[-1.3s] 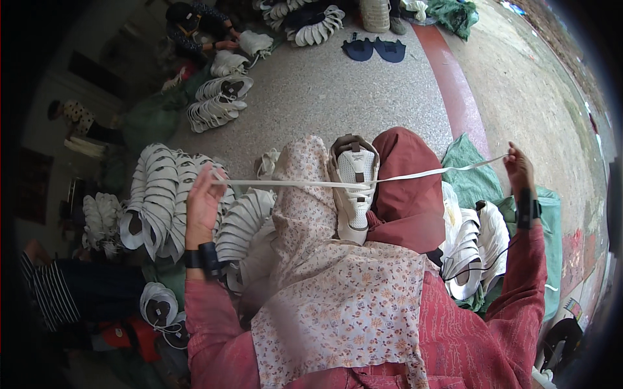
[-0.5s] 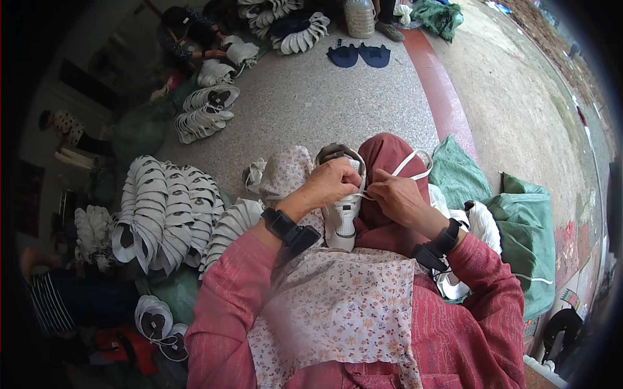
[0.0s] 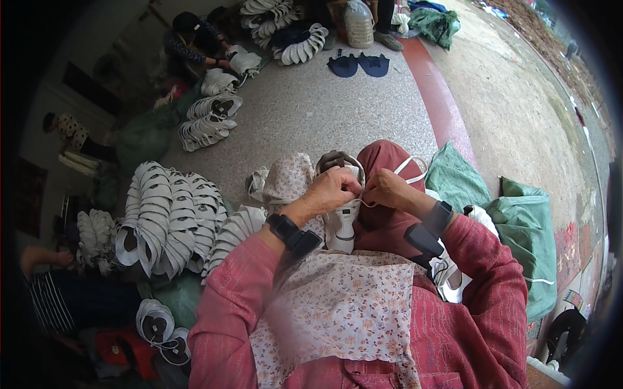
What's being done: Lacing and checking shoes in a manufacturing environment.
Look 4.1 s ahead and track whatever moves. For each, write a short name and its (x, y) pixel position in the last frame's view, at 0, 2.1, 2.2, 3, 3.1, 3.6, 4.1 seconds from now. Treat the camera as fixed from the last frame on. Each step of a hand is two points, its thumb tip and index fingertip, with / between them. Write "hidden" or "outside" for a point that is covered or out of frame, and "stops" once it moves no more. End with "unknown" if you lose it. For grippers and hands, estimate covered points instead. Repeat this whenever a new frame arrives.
flat white shoelace: (359, 198) (336, 200) stops
left hand: (353, 197)/(357, 193) (304, 229)/(311, 216) (304, 227)/(311, 213) (310, 232)/(313, 206) (310, 232)/(313, 205) (314, 233)/(312, 200) (312, 204)/(324, 189)

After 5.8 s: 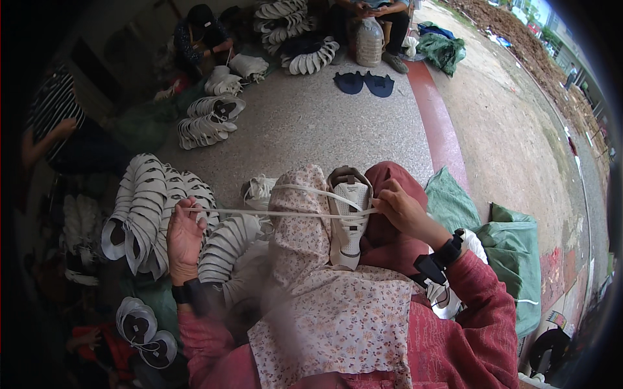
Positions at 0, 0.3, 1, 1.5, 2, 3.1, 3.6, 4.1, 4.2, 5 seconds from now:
left hand: (174, 207)/(186, 202) (175, 205)/(186, 197) (165, 211)/(171, 201) (142, 224)/(148, 217) (149, 211)/(159, 207) (327, 218)/(323, 217) (328, 220)/(324, 219) (333, 214)/(327, 216) (333, 214)/(326, 216) (328, 219)/(331, 206)
right hand: (374, 206)/(378, 205) (362, 207)/(366, 200) (356, 174)/(355, 184) (501, 186)/(495, 182) (465, 225)/(466, 221) (392, 202)/(393, 185) unknown

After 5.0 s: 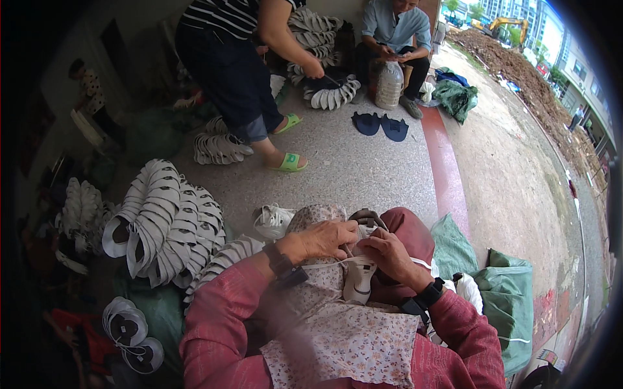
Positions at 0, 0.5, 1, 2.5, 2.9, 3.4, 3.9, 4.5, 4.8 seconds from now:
white and taupe sneaker: (361, 261) (362, 263) (365, 250) stops
flat white shoelace: (358, 259) (358, 261) (366, 257) (370, 255) (375, 245) stops
left hand: (344, 256)/(349, 244) (349, 257)/(348, 247) (353, 253)/(352, 243) (360, 262)/(360, 249) (359, 259)/(357, 252) (361, 265)/(359, 251) (363, 255)/(360, 249) stops
right hand: (367, 250)/(363, 244) (361, 257)/(356, 252) (372, 242)/(375, 240) (433, 216)/(434, 206) (391, 242)/(390, 238) (391, 241)/(390, 237) (390, 236)/(388, 233) (420, 223)/(420, 222) (445, 219)/(449, 224)

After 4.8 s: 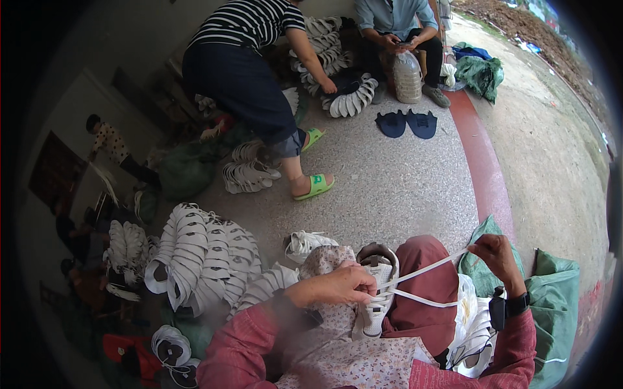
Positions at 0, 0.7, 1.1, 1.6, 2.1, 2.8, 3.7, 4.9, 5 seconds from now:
left hand: (367, 303)/(370, 296) (375, 297)/(379, 289) (364, 279)/(369, 273) (361, 295)/(371, 287) (380, 274)/(370, 262) (393, 273)/(385, 263) (397, 267)/(391, 263) (342, 272)/(346, 267) (340, 274)/(345, 268)
right hand: (471, 249)/(476, 253) (486, 240)/(489, 247) (461, 267)/(458, 255) (409, 283)/(407, 273) (401, 293)/(401, 287) (406, 293)/(407, 290) (409, 284)/(408, 292) (450, 299)/(455, 309) (449, 299)/(453, 309)

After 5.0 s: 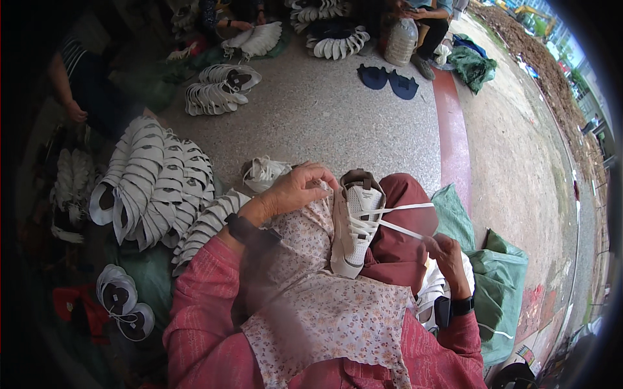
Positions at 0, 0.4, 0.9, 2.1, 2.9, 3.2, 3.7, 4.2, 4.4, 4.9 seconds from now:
flat white shoelace: (373, 217) (371, 217) (373, 220) (362, 222) (370, 223) (371, 221) (363, 226) stops
left hand: (327, 193)/(333, 187) (355, 197)/(361, 191) (383, 210)/(378, 213) (310, 198)/(311, 196) (350, 212)/(346, 209) (359, 214)/(355, 211) (359, 213)/(362, 204) (355, 210)/(358, 199) (357, 211)/(358, 203) (356, 210)/(354, 204)
right hand: (428, 239)/(429, 251) (466, 230)/(456, 241) (513, 237)/(507, 242) (462, 217)/(457, 210) (403, 223)/(403, 224) (396, 221)/(394, 220) (381, 222)/(381, 216) (376, 217)/(376, 216) (379, 219)/(378, 217) (374, 216)/(373, 217)

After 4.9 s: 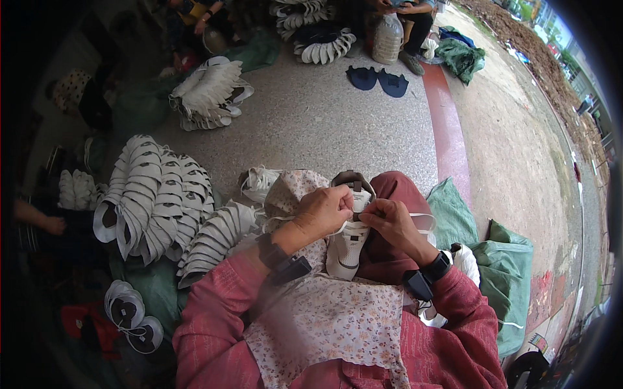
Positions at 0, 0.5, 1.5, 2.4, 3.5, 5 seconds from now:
flat white shoelace: (355, 228) (368, 222) (362, 221) (361, 220) (353, 215) (351, 218)
left hand: (348, 211)/(346, 206) (350, 188)/(349, 177) (347, 218)/(357, 179) (345, 218)/(358, 178) (157, 182)/(153, 180) (202, 218)/(212, 214)
right hand: (366, 216)/(366, 217) (513, 217)/(512, 221) (371, 223)/(374, 223) (370, 225)/(367, 217) (414, 217)/(414, 214) (484, 236)/(481, 232)

